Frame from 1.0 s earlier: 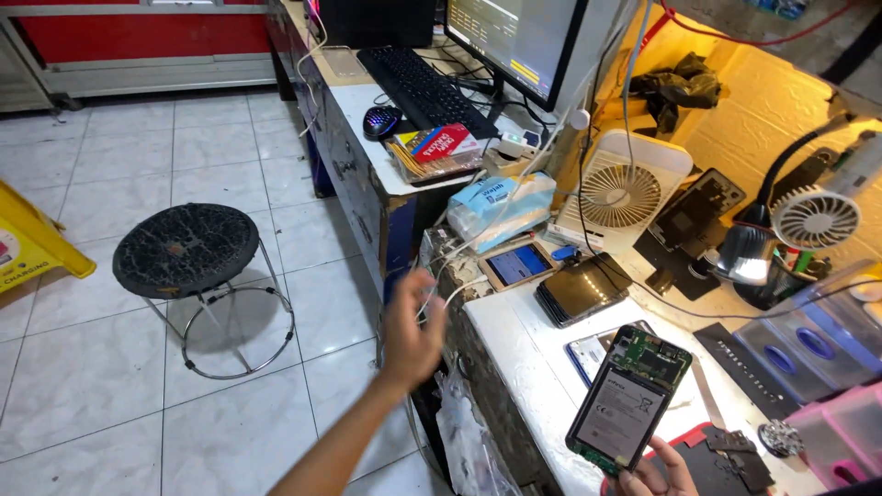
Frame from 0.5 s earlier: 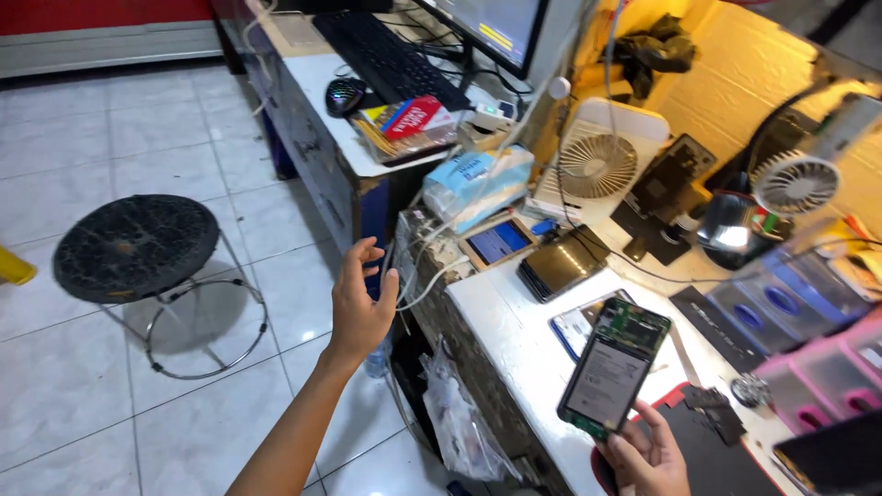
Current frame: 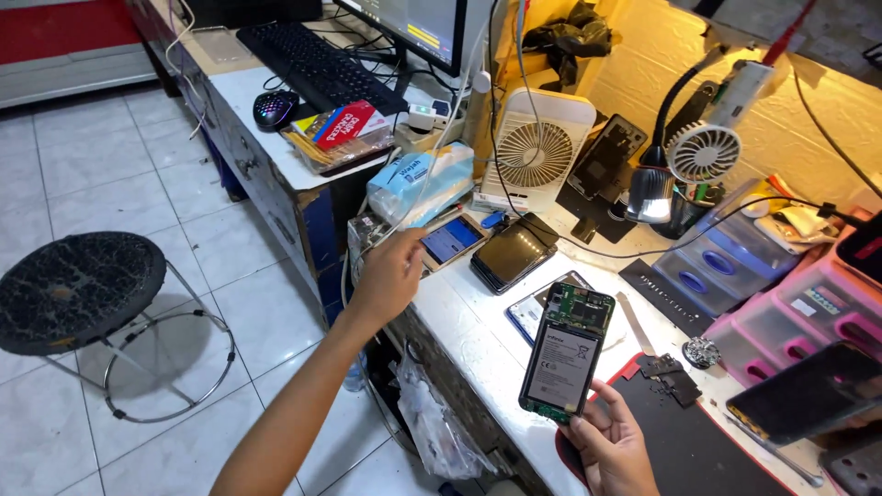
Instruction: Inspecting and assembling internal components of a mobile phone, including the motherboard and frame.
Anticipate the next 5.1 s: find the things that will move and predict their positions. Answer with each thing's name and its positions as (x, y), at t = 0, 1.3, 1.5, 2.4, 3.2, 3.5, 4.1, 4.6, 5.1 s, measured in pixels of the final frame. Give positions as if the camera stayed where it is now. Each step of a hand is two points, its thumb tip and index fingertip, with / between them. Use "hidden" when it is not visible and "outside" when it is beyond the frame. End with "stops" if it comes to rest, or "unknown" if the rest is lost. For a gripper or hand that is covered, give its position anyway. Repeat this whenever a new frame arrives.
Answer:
opened phone with exposed battery and green motherboard: (566, 353) (581, 348) (582, 351) (797, 401) (822, 411) (811, 404) (804, 399) (785, 397) (791, 398)
small screwdriver with red cap: hidden hidden (468, 168) (761, 452) (738, 469) (740, 470) (736, 470) (731, 473) (727, 477)
left hand: (421, 251)/(425, 231) (450, 204)/(448, 212) (473, 178)/(465, 169) (757, 447)/(783, 449) (771, 457)/(766, 454) (769, 456)/(764, 453) (763, 451)/(758, 449) (759, 456)/(754, 454) (757, 462)/(753, 460)
right hand: (577, 417)/(587, 381) (588, 416)/(598, 381) (590, 416)/(598, 381) (761, 467)/(784, 434) (773, 471)/(802, 440) (767, 470)/(794, 438) (767, 467)/(791, 433) (761, 465)/(783, 432) (768, 465)/(792, 433)

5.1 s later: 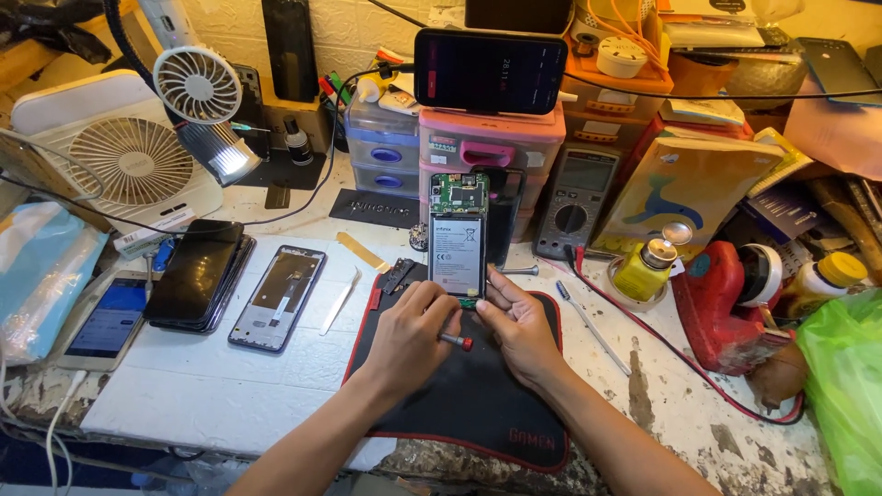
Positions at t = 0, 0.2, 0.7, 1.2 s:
opened phone with exposed battery and green motherboard: (458, 241) (451, 246) (469, 370) (456, 354)
small screwdriver with red cap: (449, 339) (448, 344) (389, 303) (432, 325)
left hand: (459, 311)/(458, 310) (468, 318)/(461, 311) (374, 290)/(410, 268) (458, 322)/(464, 304)
right hand: (474, 302)/(482, 261) (484, 303)/(483, 263) (508, 315)/(482, 317) (493, 294)/(473, 288)

